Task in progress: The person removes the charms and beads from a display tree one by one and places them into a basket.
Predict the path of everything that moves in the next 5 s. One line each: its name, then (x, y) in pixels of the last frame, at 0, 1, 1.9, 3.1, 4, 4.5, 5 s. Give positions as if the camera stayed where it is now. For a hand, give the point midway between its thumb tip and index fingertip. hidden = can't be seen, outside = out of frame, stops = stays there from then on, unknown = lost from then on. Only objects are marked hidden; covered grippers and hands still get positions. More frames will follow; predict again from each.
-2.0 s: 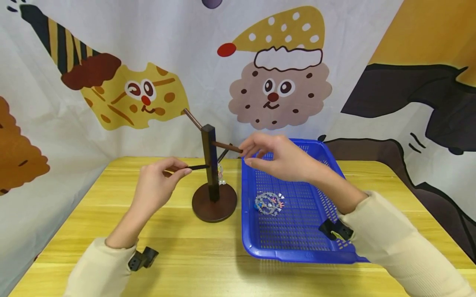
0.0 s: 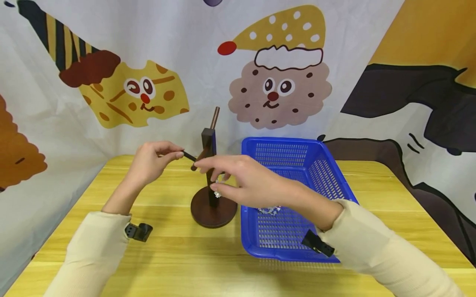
clear bead bracelet with charms: (217, 191) (217, 191) (217, 184) (239, 182) (272, 162) (282, 167) (284, 180)
right hand: (204, 178) (227, 187) (217, 190) (236, 176) (275, 156) (284, 162) (286, 176)

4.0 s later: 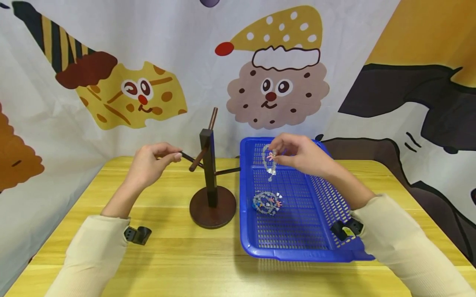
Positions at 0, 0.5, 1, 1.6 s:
clear bead bracelet with charms: (270, 163) (280, 167) (283, 180) (282, 187)
right hand: (273, 156) (283, 162) (284, 176) (287, 178)

